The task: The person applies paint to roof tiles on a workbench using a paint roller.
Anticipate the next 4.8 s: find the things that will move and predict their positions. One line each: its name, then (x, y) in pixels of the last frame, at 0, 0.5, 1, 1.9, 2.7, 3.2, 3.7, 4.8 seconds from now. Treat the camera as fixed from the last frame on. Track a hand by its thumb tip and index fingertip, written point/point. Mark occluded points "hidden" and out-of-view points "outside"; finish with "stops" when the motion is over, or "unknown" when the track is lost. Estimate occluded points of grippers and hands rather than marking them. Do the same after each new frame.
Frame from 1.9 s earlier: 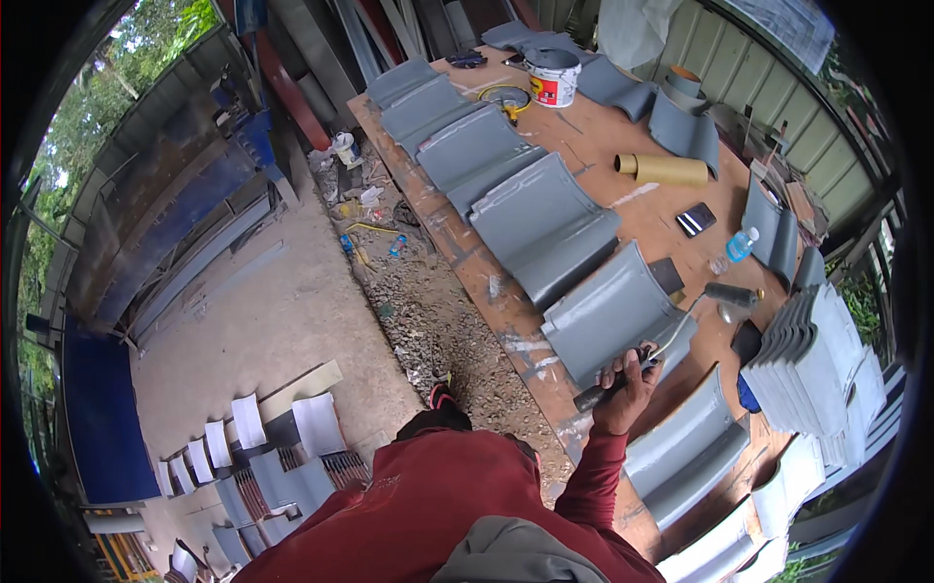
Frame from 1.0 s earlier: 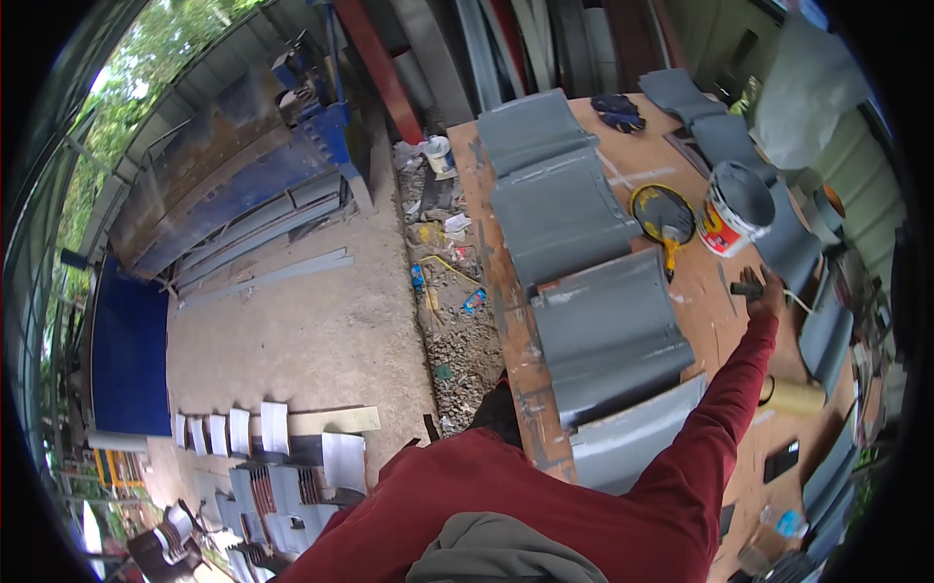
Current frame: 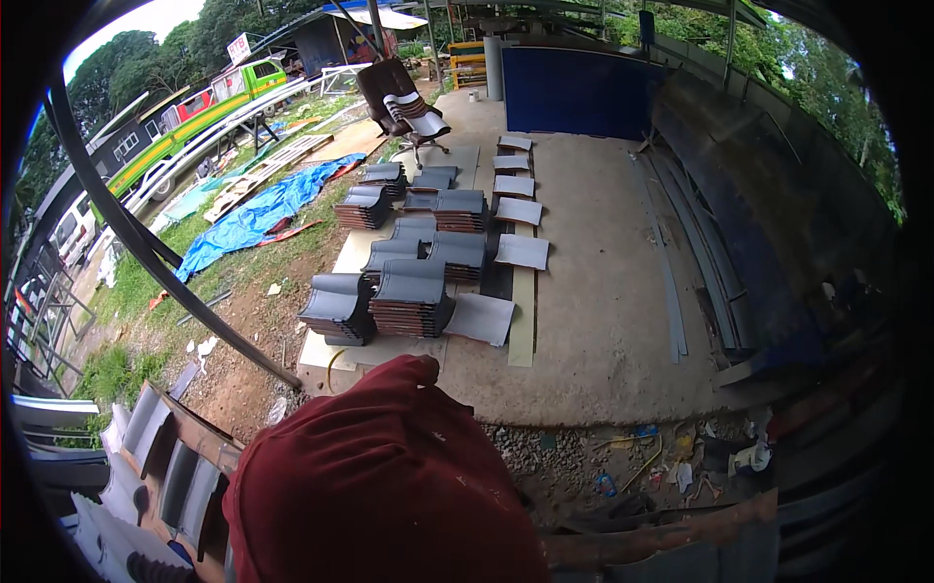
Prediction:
small paint roller: hidden hidden hidden (402, 187) (440, 169) (394, 185) (354, 201) (139, 312)
white paint bucket with red label: hidden hidden hidden (453, 288) hidden hidden (373, 286) (150, 362)
left hand: (424, 383)/(424, 381) (470, 347)/(466, 344) (625, 372)/(622, 370) outside (195, 105)/(164, 111) (185, 90)/(165, 79) (171, 390)/(167, 384) (184, 474)/(187, 468)

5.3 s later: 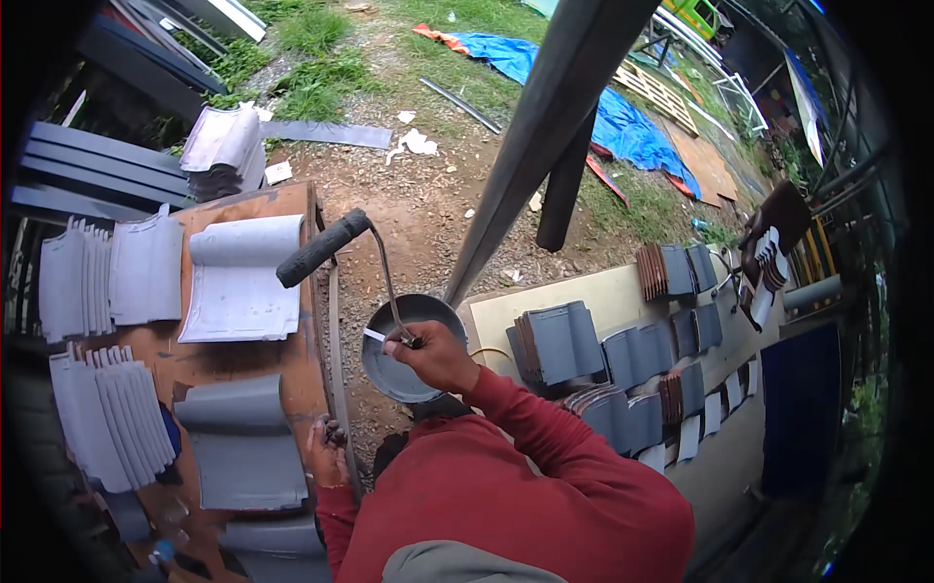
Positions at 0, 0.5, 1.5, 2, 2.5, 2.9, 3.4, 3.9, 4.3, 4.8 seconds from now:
small paint roller: (382, 270) (506, 324) (557, 486) hidden hidden hidden hidden hidden hidden hidden
white paint bucket with red label: (409, 347) (487, 389) (518, 462) (519, 475) (518, 463) (519, 458) (519, 467) (518, 478) (517, 476) hidden
left hand: (316, 422)/(324, 416) (349, 367)/(349, 365) (354, 406)/(351, 398) (349, 394)/(350, 391) stops
right hand: (389, 347)/(390, 347) (487, 386)/(489, 386) (535, 465)/(534, 467) (545, 488)/(534, 481) (542, 479)/(529, 472) (542, 471)/(532, 466) (542, 477)/(527, 475) (539, 491)/(526, 487) (537, 489)/(524, 487) (543, 473)/(529, 477)

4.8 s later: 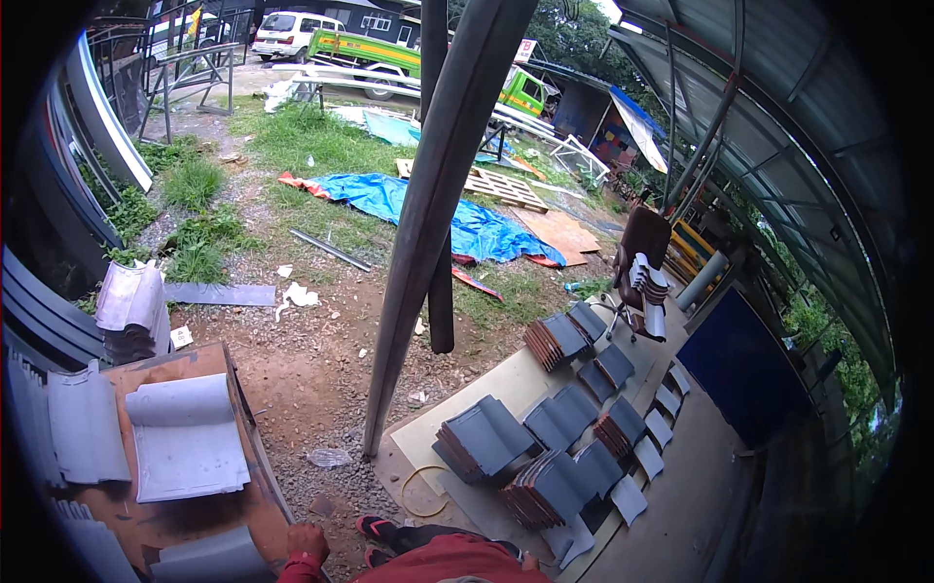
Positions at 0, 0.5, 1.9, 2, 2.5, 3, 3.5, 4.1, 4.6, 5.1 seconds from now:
right hand: (527, 545)/(516, 554) (526, 524)/(516, 535) (527, 550)/(516, 557) stops

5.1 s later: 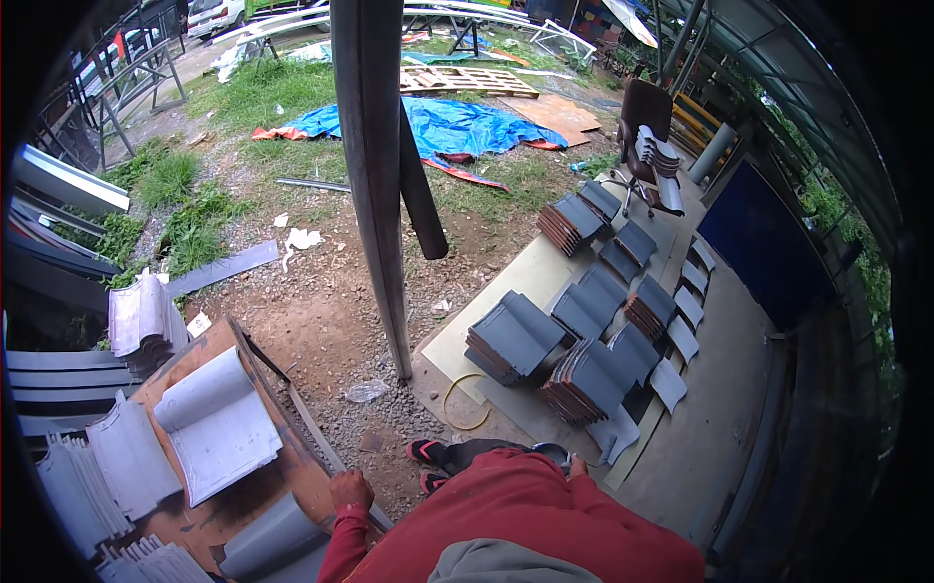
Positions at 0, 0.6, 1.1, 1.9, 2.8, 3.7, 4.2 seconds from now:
right hand: (576, 451)/(567, 456) (575, 431)/(565, 442) (570, 411)/(562, 425) (573, 437)/(564, 448) (572, 448)/(561, 455) (578, 445)/(568, 452) (569, 434)/(560, 439)

